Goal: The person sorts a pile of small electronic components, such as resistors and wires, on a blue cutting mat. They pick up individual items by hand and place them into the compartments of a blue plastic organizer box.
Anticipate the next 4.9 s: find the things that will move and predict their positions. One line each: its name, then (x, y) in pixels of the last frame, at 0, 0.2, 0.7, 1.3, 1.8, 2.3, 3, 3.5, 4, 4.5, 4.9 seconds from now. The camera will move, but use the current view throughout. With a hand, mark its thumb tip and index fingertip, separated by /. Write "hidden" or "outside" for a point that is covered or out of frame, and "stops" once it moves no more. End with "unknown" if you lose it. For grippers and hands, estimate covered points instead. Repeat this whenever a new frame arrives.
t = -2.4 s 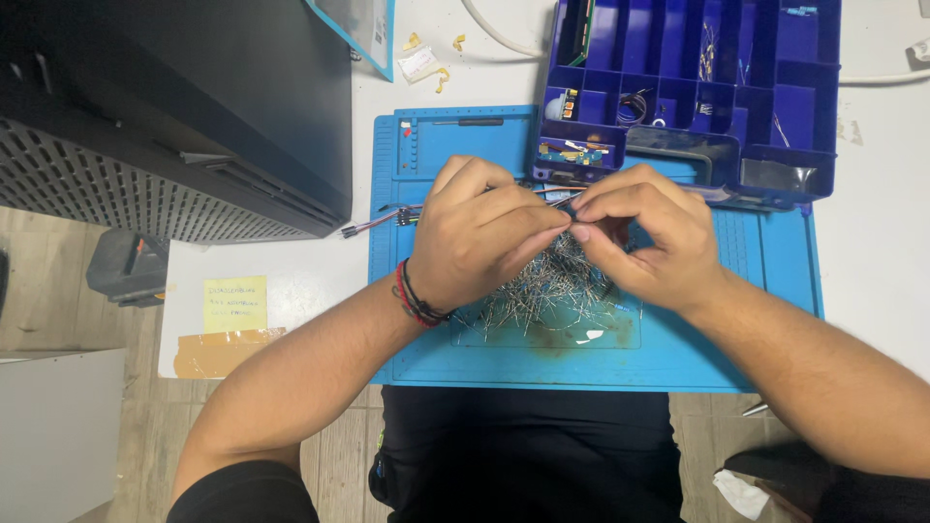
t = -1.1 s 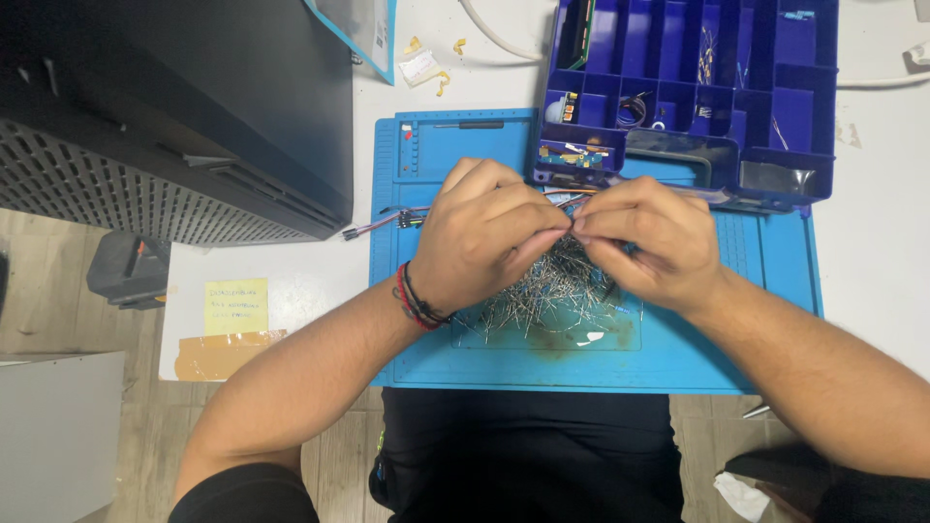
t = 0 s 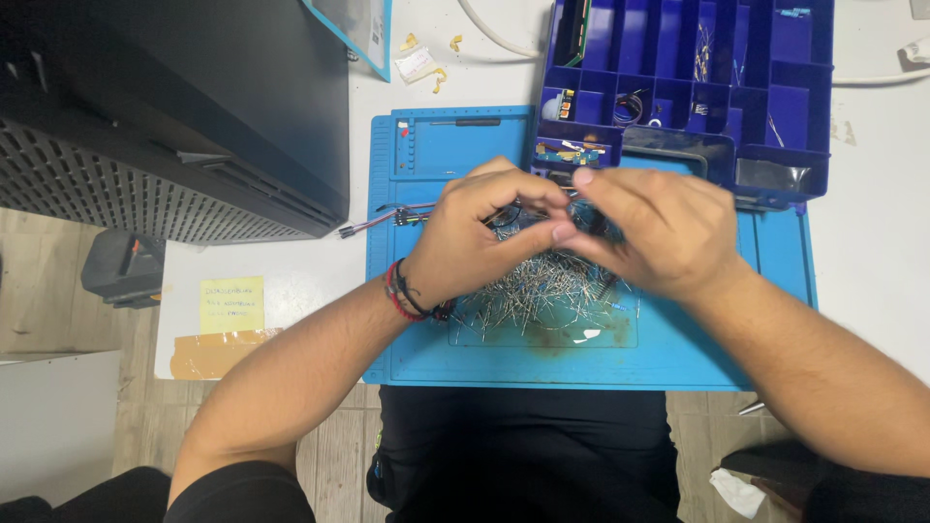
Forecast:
thin resistor with wire leads: (571, 203) (617, 154) (725, 35) hidden hidden hidden hidden hidden hidden hidden hidden
left hand: (573, 229)/(566, 204) (559, 210)/(557, 186) (560, 211)/(559, 191) (549, 241)/(552, 210) (520, 252)/(520, 232) (520, 243)/(519, 235) (533, 235)/(522, 239) (561, 226)/(557, 227) (565, 227)/(574, 193) (561, 220)/(565, 213) (566, 224)/(565, 217)
right hand: (558, 229)/(574, 173) (607, 150)/(674, 68) (693, 73)/outside (707, 60)/outside (644, 132)/(651, 98) (612, 163)/(617, 128) (593, 199)/(586, 182) (557, 254)/(584, 227) (569, 221)/(577, 226) (578, 218)/(582, 214) (572, 218)/(582, 221)

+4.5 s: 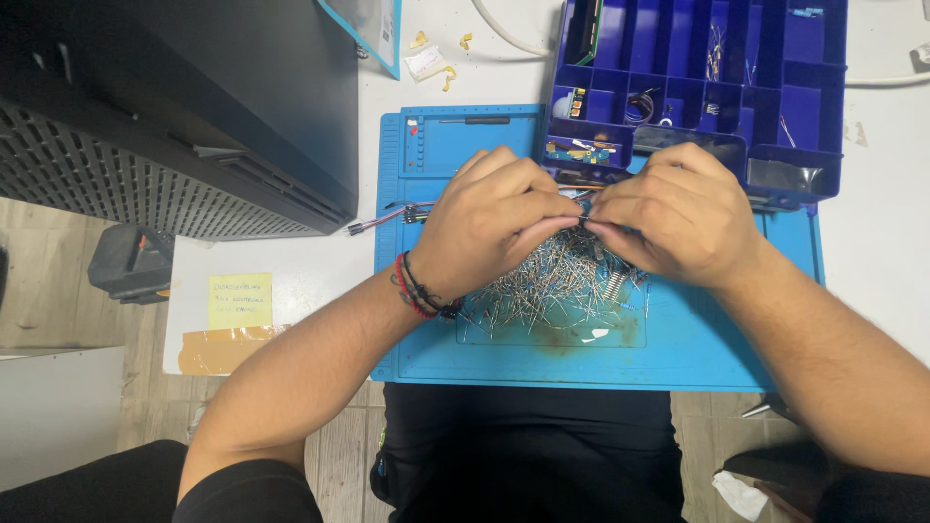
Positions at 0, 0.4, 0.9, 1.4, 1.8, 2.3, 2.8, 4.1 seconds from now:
thin resistor with wire leads: (584, 218) (585, 219) (586, 222) (584, 222) (583, 225) (584, 222) (582, 223) (735, 52)
left hand: (571, 219)/(575, 212) (576, 223)/(575, 216) (581, 228)/(577, 225) (577, 221)/(575, 223) (571, 215)/(573, 220) (579, 219)/(579, 219) (570, 216)/(574, 220) (574, 207)/(572, 164)
right hand: (588, 216)/(592, 212) (582, 217)/(592, 220) (580, 221)/(597, 223) (580, 218)/(596, 223) (580, 224)/(596, 229) (585, 222)/(592, 225) (583, 219)/(589, 220) (692, 100)/(772, 18)

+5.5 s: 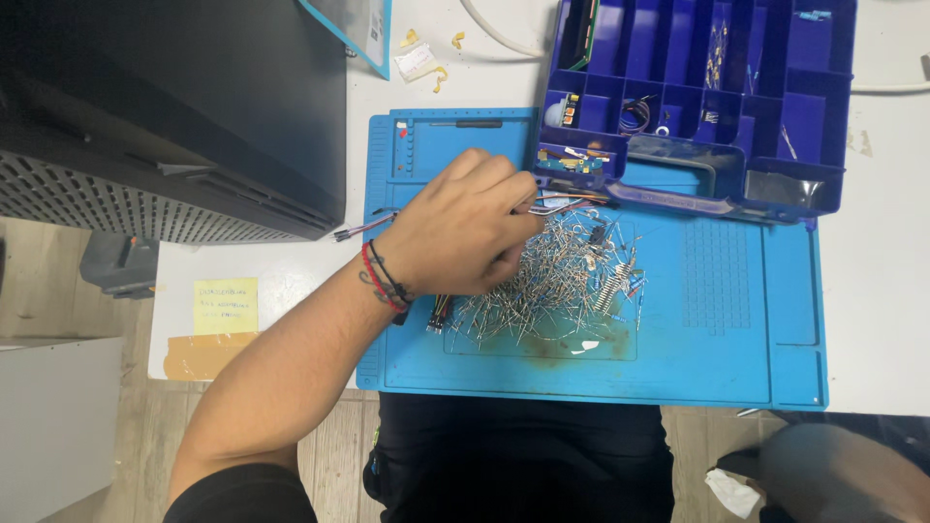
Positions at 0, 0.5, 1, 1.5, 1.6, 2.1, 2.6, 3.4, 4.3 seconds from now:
left hand: (512, 239)/(511, 234) (505, 238)/(501, 227) (509, 238)/(508, 225) (508, 235)/(490, 232) (506, 233)/(489, 233) (532, 208)/(484, 215) (532, 221)/(481, 228) (532, 232)/(481, 232) (541, 237)/(519, 228)

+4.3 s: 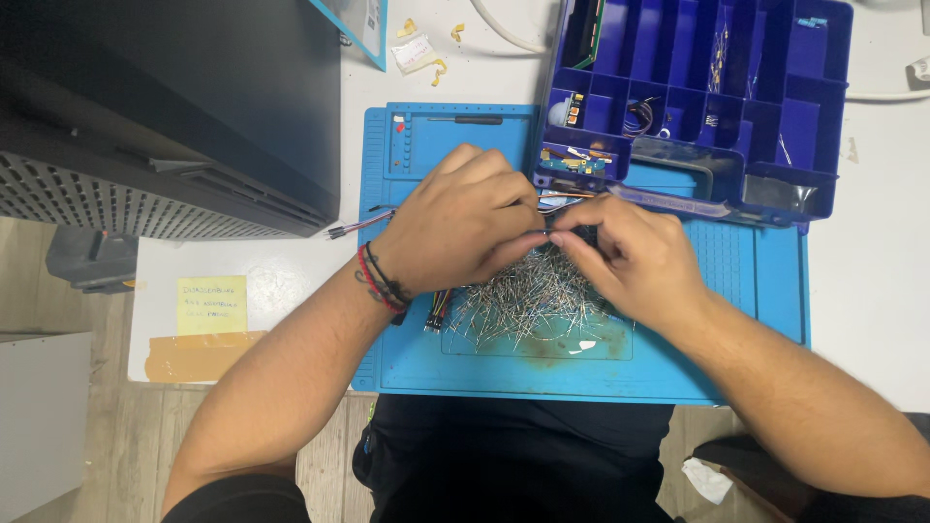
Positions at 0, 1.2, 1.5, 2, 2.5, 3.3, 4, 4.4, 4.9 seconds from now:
tiny electronic component: hidden hidden hidden hidden hidden (560, 242) (565, 235) (712, 120) hidden
left hand: (546, 240)/(523, 230) (537, 196)/(541, 160) (536, 197)/(540, 162) (532, 260)/(546, 215) (539, 275)/(518, 242) (558, 252)/(555, 242) (560, 238)/(564, 231) (562, 227)/(566, 208) (550, 248)/(567, 235)
right hand: (562, 232)/(558, 219) (612, 120)/(621, 91) (613, 121)/(639, 61) (587, 227)/(585, 207) (565, 235)/(577, 209) (565, 246)/(570, 250) (573, 235)/(572, 237) (715, 124)/(726, 115) (783, 64)/(795, 57)

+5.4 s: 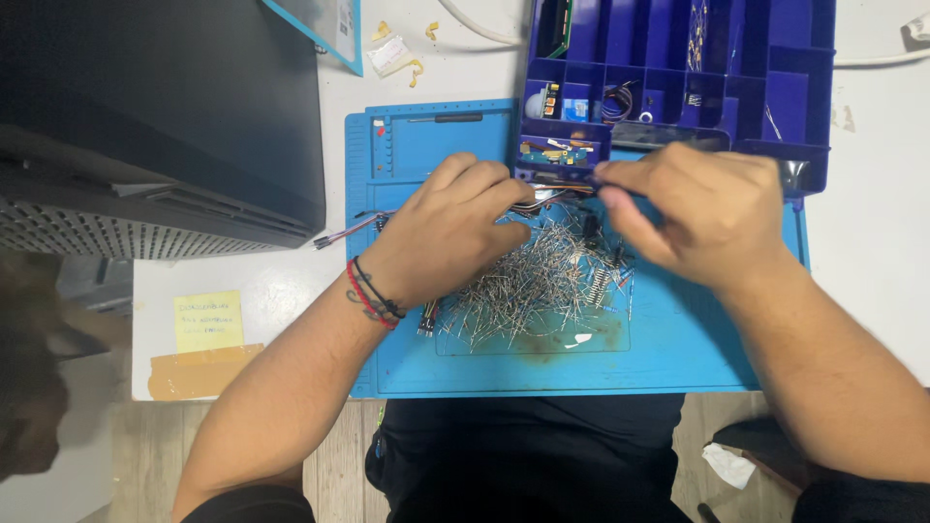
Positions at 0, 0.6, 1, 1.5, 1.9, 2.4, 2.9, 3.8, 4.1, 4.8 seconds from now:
left hand: (511, 222)/(507, 241) (551, 238)/(557, 229) (549, 233)/(554, 229) (548, 236)/(551, 234) (567, 268)/(561, 231) (556, 245)/(554, 232) (543, 235)/(556, 234) (545, 247)/(550, 244) (556, 250)/(545, 241) (558, 245)/(568, 239)
right hand: (604, 185)/(605, 175) (547, 258)/(567, 236) (561, 236)/(570, 226) (563, 232)/(563, 218) (567, 226)/(572, 221) (563, 232)/(575, 228) (567, 238)/(571, 235) (565, 234)/(574, 241) (564, 242)/(575, 241) (567, 242)/(579, 239)

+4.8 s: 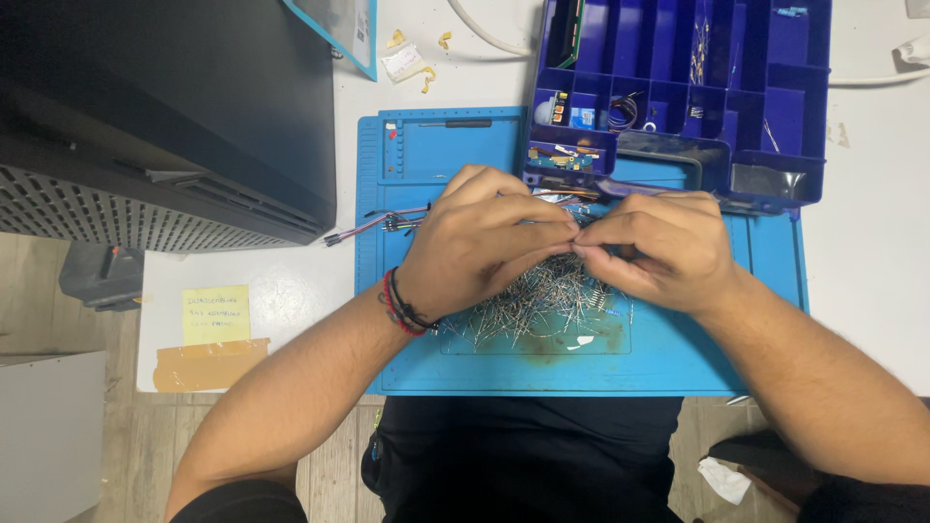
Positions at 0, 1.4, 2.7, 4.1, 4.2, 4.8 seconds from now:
thin resistor with wire leads: (574, 243) (576, 249) (604, 200) hidden hidden hidden
left hand: (565, 246)/(576, 240) (561, 251)/(572, 249) (547, 250)/(544, 183) (498, 257)/(474, 250) (513, 275)/(481, 249) (549, 256)/(532, 252)
right hand: (574, 244)/(585, 241) (576, 248)/(589, 243) (604, 198)/(630, 199) (544, 268)/(546, 241) (547, 273)/(543, 234) (548, 252)/(560, 248)

